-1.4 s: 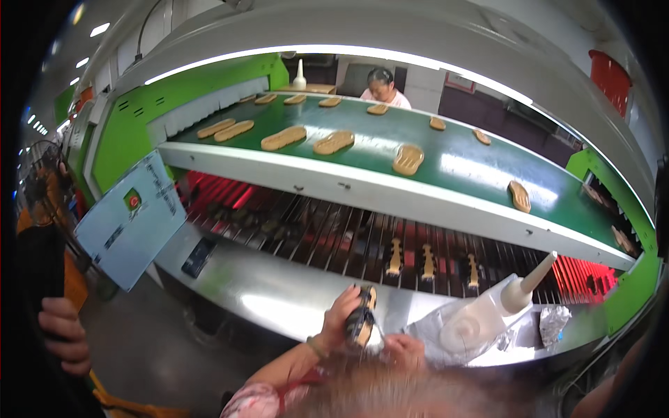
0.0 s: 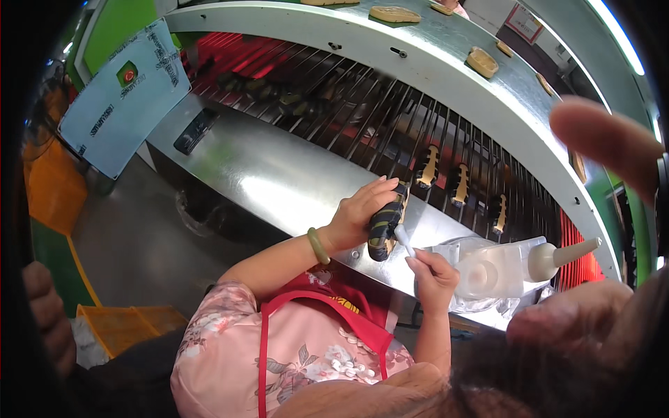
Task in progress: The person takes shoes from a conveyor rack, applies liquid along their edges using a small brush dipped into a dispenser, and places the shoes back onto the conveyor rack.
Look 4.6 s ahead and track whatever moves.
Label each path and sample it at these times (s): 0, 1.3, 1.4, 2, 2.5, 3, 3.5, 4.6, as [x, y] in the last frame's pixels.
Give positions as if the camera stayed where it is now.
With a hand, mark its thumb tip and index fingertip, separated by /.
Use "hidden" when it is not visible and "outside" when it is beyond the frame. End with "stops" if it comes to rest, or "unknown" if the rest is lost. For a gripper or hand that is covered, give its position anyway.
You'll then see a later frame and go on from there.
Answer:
camouflage sandal with tan bottom: [387, 220] [403, 250] [400, 243] [390, 228] [393, 239] [390, 225] [391, 224] [396, 230]
small white brush: [406, 242] [429, 236] [422, 241] [416, 233] [430, 218] [407, 243] [403, 251] [433, 213]
left hand: [390, 220]/[395, 193] [396, 255]/[421, 225] [391, 244]/[415, 220] [384, 222]/[396, 191] [391, 231]/[404, 202] [390, 207]/[405, 202] [391, 199]/[407, 211] [398, 222]/[406, 206]
right hand: [409, 261]/[413, 251] [434, 249]/[439, 243] [427, 253]/[432, 246] [417, 256]/[414, 254] [431, 239]/[434, 234] [412, 257]/[417, 251] [411, 264]/[416, 258] [434, 235]/[433, 230]

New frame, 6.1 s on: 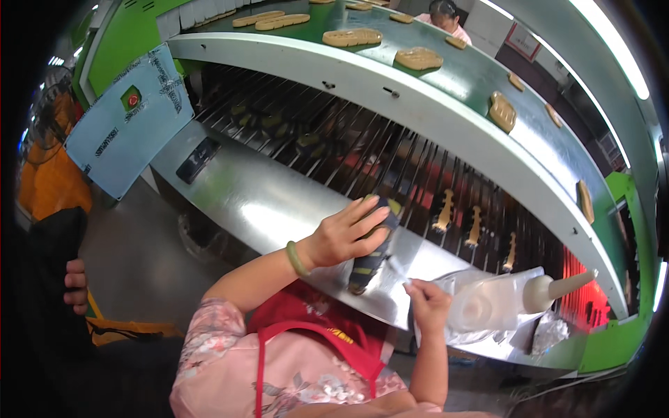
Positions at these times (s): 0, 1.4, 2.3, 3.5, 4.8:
camouflage sandal with tan bottom: [372, 246] [386, 183] [403, 190] stops
small white brush: [400, 272] [453, 293] [467, 316] [466, 324] [466, 324]
left hand: [374, 236]/[380, 232] [398, 205]/[391, 187] [374, 204]/[380, 185] [204, 395]/[330, 351] [162, 397]/outside
right hand: [407, 287]/[412, 283] [454, 312]/[461, 302] [462, 335]/[475, 327] unknown

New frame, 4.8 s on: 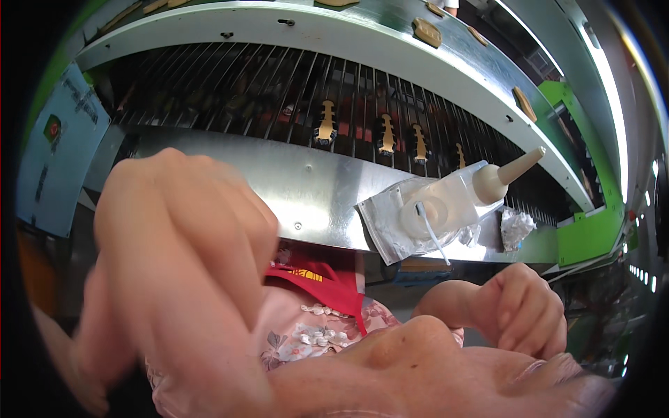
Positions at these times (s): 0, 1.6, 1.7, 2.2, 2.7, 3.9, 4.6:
left hand: [142, 365]/[192, 376] [225, 294]/[222, 288] [219, 300]/[217, 293] [181, 315]/[181, 300] [178, 318]/[181, 301] [173, 323]/[167, 299] [202, 310]/[200, 302]
right hand: [539, 364]/[532, 367] [383, 322]/[385, 323] [384, 324]/[385, 325] [389, 332]/[389, 333] [390, 335]/[390, 335] [370, 321]/[367, 318] [374, 312]/[371, 308]

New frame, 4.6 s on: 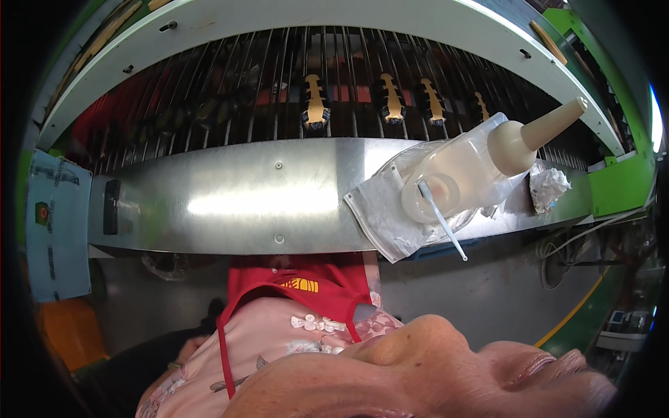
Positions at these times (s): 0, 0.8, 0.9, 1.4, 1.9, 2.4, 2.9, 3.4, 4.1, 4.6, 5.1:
left hand: [214, 330]/[212, 321] [217, 290]/[220, 291] [214, 283]/[213, 280] [225, 276]/[228, 280] [222, 275]/[229, 282] [225, 284]/[227, 278] [197, 272]/[200, 275] [142, 284]/[150, 282] [263, 274]/[253, 263] [247, 303]/[248, 295] [251, 289]/[251, 292]
right hand: [389, 308]/[385, 303] [377, 308]/[375, 293] [375, 307]/[374, 288] [355, 300]/[348, 277] [344, 286]/[351, 256] [324, 282]/[313, 264] [330, 288]/[321, 257] [357, 264]/[353, 250] [326, 262]/[320, 254] [325, 261]/[319, 256] [327, 263]/[319, 260]

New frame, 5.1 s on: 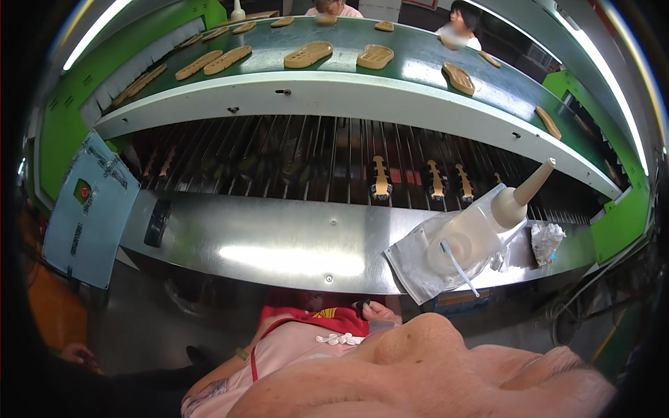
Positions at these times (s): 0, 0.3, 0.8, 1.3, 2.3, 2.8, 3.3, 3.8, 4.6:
left hand: [292, 323]/[292, 326] [282, 320]/[282, 319] [283, 327]/[288, 324] [283, 316]/[287, 309] [298, 303]/[304, 300] [312, 296]/[314, 297] [342, 298]/[343, 300] [347, 303]/[347, 304] [349, 311]/[351, 307]
right hand: [363, 307]/[355, 304] [371, 308]/[366, 310] [371, 315]/[367, 313] [386, 303]/[381, 305] [372, 275]/[372, 279] [370, 304]/[371, 299] [370, 299]/[364, 303] [364, 304]/[358, 309] [355, 312]/[353, 313]

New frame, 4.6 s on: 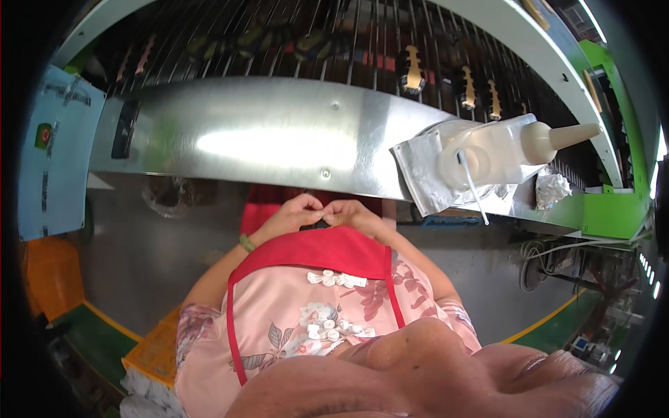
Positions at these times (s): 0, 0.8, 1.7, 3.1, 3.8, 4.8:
small white brush: [473, 187] [473, 187] [473, 187] [473, 187] [473, 187] [463, 177]
camouflage sandal with tan bottom: [314, 45] [314, 45] [314, 45] [314, 45] [314, 45] [348, 41]
left hand: [320, 215]/[323, 209] [279, 236]/[288, 228] [256, 229]/[262, 223] outside unknown
right hand: [327, 217]/[324, 218] [379, 242]/[373, 233] [442, 243]/[418, 191] [407, 231]/[401, 221] [323, 184]/[323, 178] [478, 202]/[488, 197]

